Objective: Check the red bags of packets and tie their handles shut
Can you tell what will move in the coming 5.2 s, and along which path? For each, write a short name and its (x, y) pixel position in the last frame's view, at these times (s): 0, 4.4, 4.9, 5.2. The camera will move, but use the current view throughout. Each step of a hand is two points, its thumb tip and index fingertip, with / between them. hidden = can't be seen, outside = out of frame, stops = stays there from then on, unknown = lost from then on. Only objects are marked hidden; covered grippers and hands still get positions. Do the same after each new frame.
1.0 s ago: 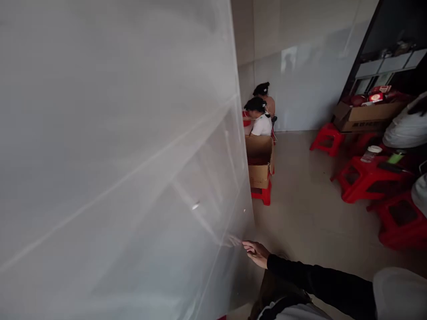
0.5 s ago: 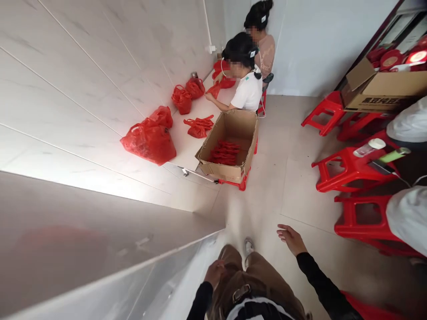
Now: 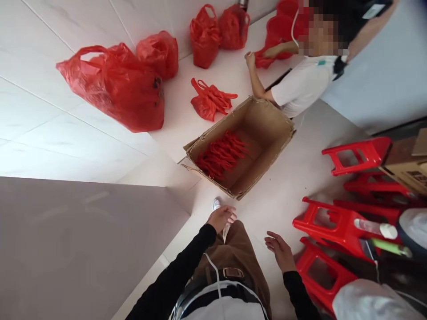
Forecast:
right hand: (272, 237)/(269, 234) outside unknown

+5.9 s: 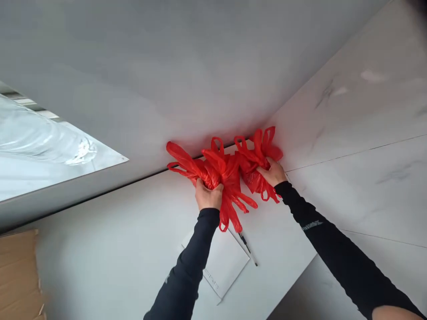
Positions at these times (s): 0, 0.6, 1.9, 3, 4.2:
red plastic bag of packets: hidden hidden (211, 204) outside outside
left hand: (220, 184)/(212, 181) (216, 190)/(217, 185) outside outside outside
right hand: (256, 167)/(258, 162) (277, 221)/(288, 210) (210, 219)/(211, 211) outside outside

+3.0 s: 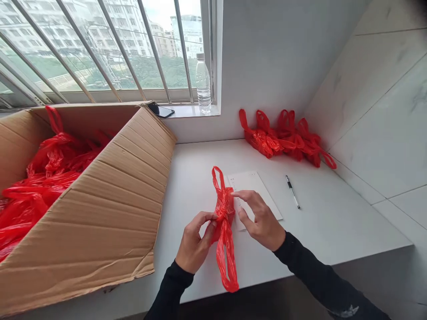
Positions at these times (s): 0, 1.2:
left hand: (216, 221)/(220, 220) (216, 220)/(216, 208)
right hand: (241, 211)/(232, 202) (244, 217)/(246, 215)

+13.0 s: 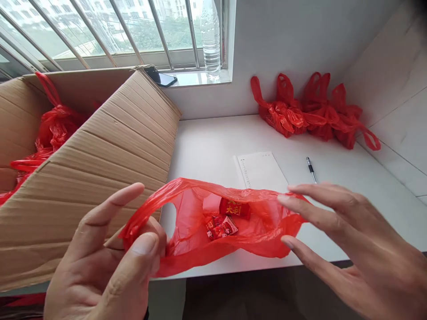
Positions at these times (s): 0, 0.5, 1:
red plastic bag of packets: (220, 224) (249, 237) (311, 264)

